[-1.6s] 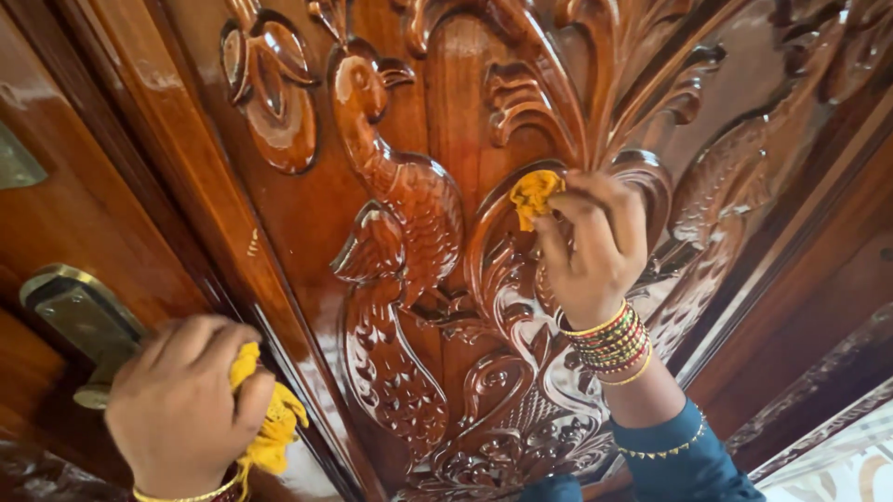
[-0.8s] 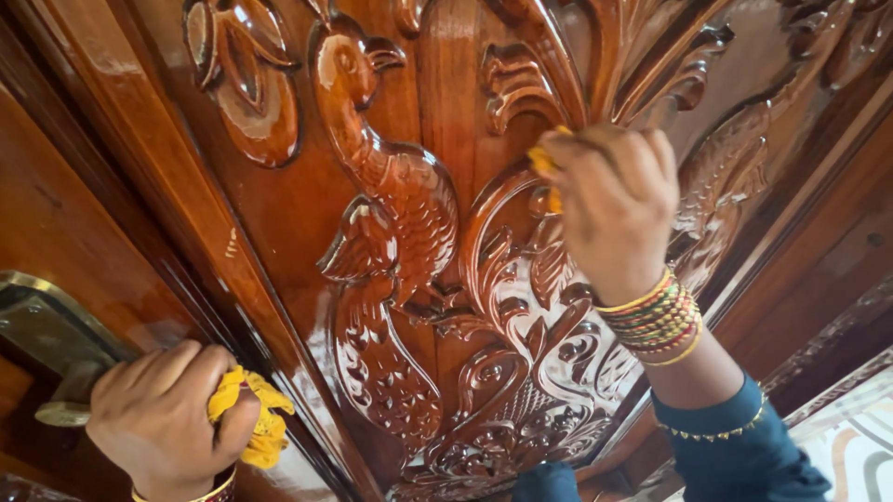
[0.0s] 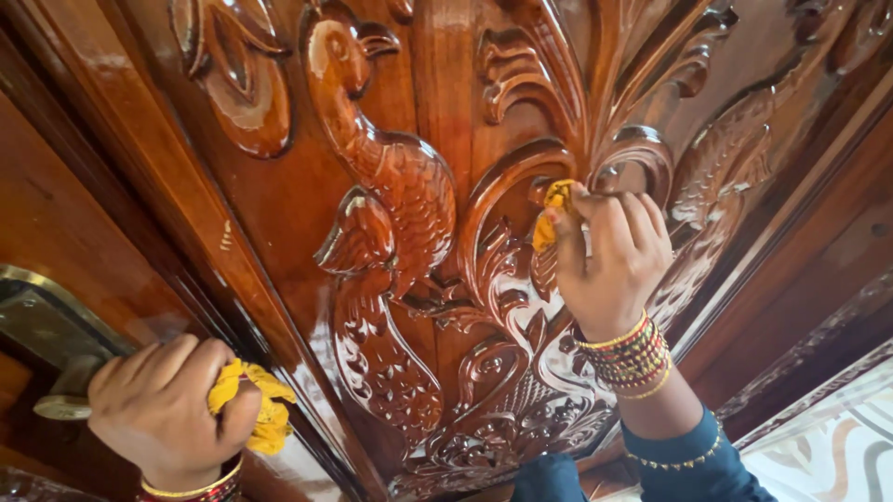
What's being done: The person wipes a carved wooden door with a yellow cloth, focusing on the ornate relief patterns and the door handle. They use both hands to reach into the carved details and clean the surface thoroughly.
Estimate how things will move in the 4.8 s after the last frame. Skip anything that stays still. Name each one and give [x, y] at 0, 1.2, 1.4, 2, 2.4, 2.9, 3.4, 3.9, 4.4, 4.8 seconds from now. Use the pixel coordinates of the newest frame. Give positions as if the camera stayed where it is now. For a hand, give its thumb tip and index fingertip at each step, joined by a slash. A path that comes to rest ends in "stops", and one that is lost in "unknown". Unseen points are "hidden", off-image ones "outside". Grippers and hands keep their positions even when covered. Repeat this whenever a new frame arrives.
small dark yellow rag: [551, 216] [499, 254] [502, 306] [493, 240] [526, 352] [510, 293] [509, 300] [499, 326] [540, 278] [548, 257]
larger bright yellow cloth: [257, 404] [252, 399] [253, 395] [263, 397] [272, 388] stops
left hand: [250, 361]/[218, 363] [247, 358]/[216, 358] [249, 354]/[217, 352] [257, 357]/[225, 360] [268, 347]/[233, 351] [265, 346]/[230, 351] [267, 348]/[230, 354] stops
right hand: [562, 201]/[579, 196] [481, 298]/[478, 286] [498, 354]/[484, 334] [494, 270]/[490, 259] [529, 365]/[531, 359] [515, 302]/[520, 291] [518, 305]/[519, 291] [515, 336]/[508, 324] [527, 270]/[543, 269] [546, 257]/[554, 253]

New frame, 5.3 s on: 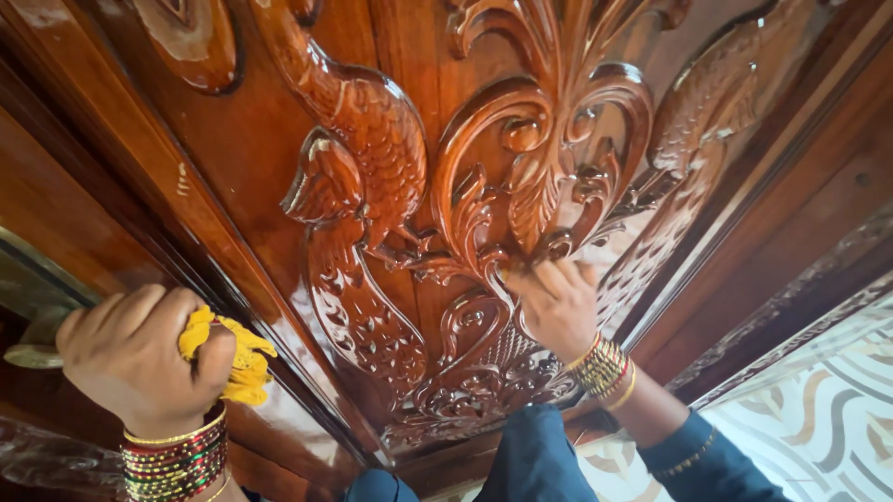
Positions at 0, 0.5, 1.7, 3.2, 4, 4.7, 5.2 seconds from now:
small dark yellow rag: [511, 271] [556, 184] [533, 101] [634, 142] [571, 179] [576, 160] [595, 132]
left hand: [219, 311]/[188, 325] [212, 322]/[185, 326] [199, 332]/[173, 331] [210, 335]/[181, 332] [211, 327]/[186, 333] [209, 331]/[178, 332] [208, 330]/[180, 342]
right hand: [525, 293]/[512, 277] [524, 223]/[543, 205] [533, 109]/[556, 128] [618, 154]/[649, 165] [579, 178]/[582, 162] [591, 185]/[583, 165] [594, 136]/[597, 128]

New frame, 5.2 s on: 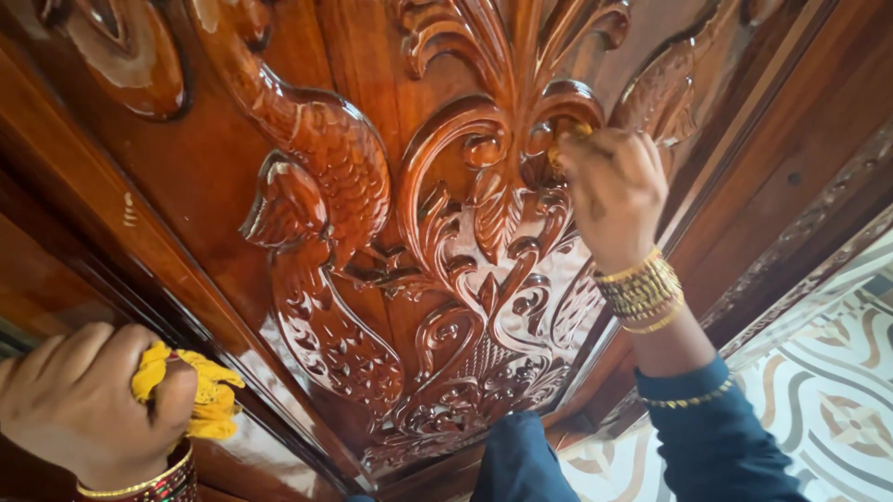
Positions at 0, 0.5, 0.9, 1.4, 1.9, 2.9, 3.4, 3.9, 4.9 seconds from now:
small dark yellow rag: [565, 146] [552, 238] [535, 234] [551, 227] [516, 267] [481, 293] [499, 333] [506, 311] [498, 320]
larger bright yellow cloth: [198, 389] [202, 381] [203, 377] [197, 374] [189, 380] [202, 383] [205, 375] [212, 377] [324, 354]
left hand: [174, 351]/[143, 365] [168, 349]/[151, 351] [176, 337]/[154, 351] [163, 342]/[151, 353] [160, 355]/[144, 367] [172, 341]/[138, 348] [173, 337]/[145, 339] [177, 339]/[150, 354] [417, 308]/[400, 286]
right hand: [564, 150]/[566, 143] [552, 252]/[559, 247] [536, 241]/[533, 244] [555, 236]/[558, 224] [502, 284]/[505, 282] [487, 299]/[491, 281] [514, 337]/[515, 327] [514, 324]/[513, 319] [507, 335]/[502, 328]

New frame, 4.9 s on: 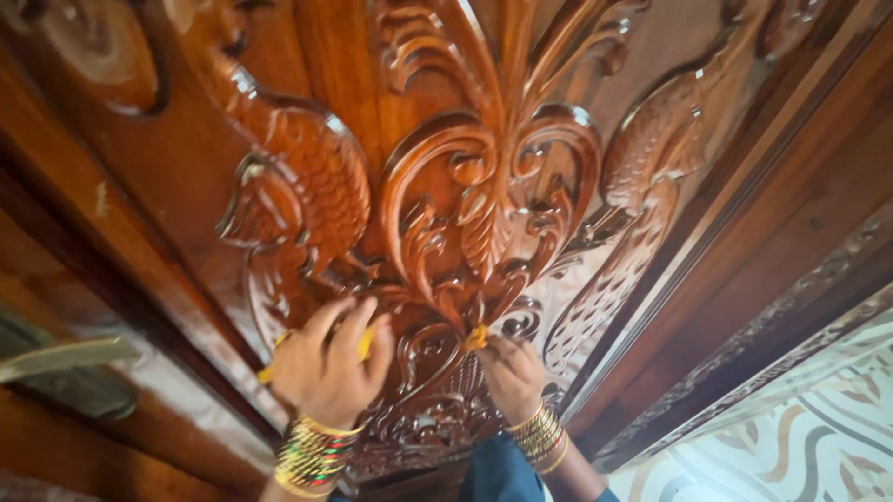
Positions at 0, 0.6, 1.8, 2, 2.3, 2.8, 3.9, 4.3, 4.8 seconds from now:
small dark yellow rag: [477, 337] [542, 308] [590, 255] [545, 280] [547, 278] [567, 184] [562, 223] [559, 161] [517, 284]
larger bright yellow cloth: [279, 363] [343, 354] [346, 354] [345, 359] [346, 358] [342, 356] [330, 365] stops
left hand: [381, 322]/[364, 298] [439, 282]/[419, 252] [439, 289]/[413, 265] [437, 292]/[411, 269] [438, 291]/[411, 266] [435, 287]/[408, 264] [425, 287]/[399, 264] stops
right hand: [486, 353]/[480, 345] [517, 307]/[543, 313] [592, 262]/[602, 252] [548, 279]/[555, 288] [545, 284]/[553, 291] [575, 184]/[580, 180] [574, 219]/[582, 235] [560, 164]/[575, 167] [521, 293]/[532, 303]

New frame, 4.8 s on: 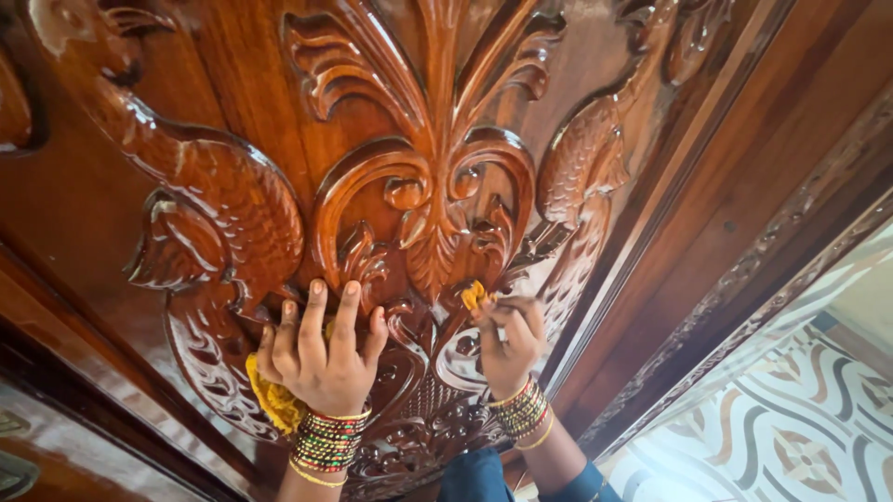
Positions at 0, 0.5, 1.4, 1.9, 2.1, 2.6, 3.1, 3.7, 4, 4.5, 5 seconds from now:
small dark yellow rag: [474, 297] [499, 289] [518, 287] [503, 309] [494, 319] [503, 317] [511, 320] [435, 382] [457, 339] [466, 339] [488, 337]
larger bright yellow cloth: [274, 397] [291, 389] [272, 392] [279, 394] [282, 397] [282, 393] [280, 389] [272, 397] [268, 392] [276, 391] [270, 397]
left hand: [378, 305]/[349, 282] [385, 302]/[356, 283] [381, 309]/[355, 285] [382, 313]/[355, 288] [385, 316]/[358, 291] [383, 315]/[356, 289] [385, 312]/[358, 286] [381, 324]/[356, 293] [378, 324]/[354, 292] [376, 322]/[353, 291] [371, 328]/[351, 295]
right hand: [479, 306]/[490, 316] [526, 278]/[522, 269] [521, 291]/[526, 286] [509, 310]/[525, 305] [477, 315]/[493, 316] [491, 321]/[505, 327] [500, 320]/[512, 316] [436, 391]/[436, 387] [467, 349]/[470, 342] [465, 345]/[475, 336] [485, 341]/[497, 340]

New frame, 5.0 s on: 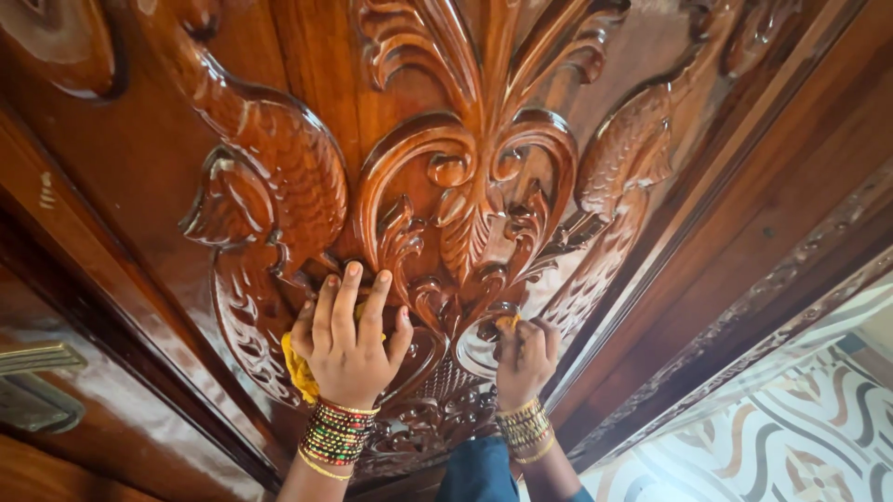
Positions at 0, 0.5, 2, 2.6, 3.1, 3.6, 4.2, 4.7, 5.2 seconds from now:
small dark yellow rag: [511, 322] [480, 315] [385, 450] outside [233, 373] [293, 343] [294, 343] [293, 343] [286, 344]
larger bright yellow cloth: [300, 368] [299, 366] outside outside [497, 354] [484, 301] [596, 271] [545, 187] [519, 152]
left hand: [398, 306]/[379, 273] [400, 309]/[381, 274] [402, 477]/[377, 449] outside [238, 380]/[207, 349] [312, 321]/[287, 268] [304, 326]/[283, 270] [299, 325]/[277, 273] [295, 332]/[263, 274]
right hand: [507, 326]/[520, 326] [485, 321]/[482, 309] [397, 448]/[395, 435] outside/[367, 501] [503, 375]/[515, 358] [457, 304]/[497, 270] [598, 288]/[627, 259] [521, 214]/[549, 175] [510, 178]/[537, 134]

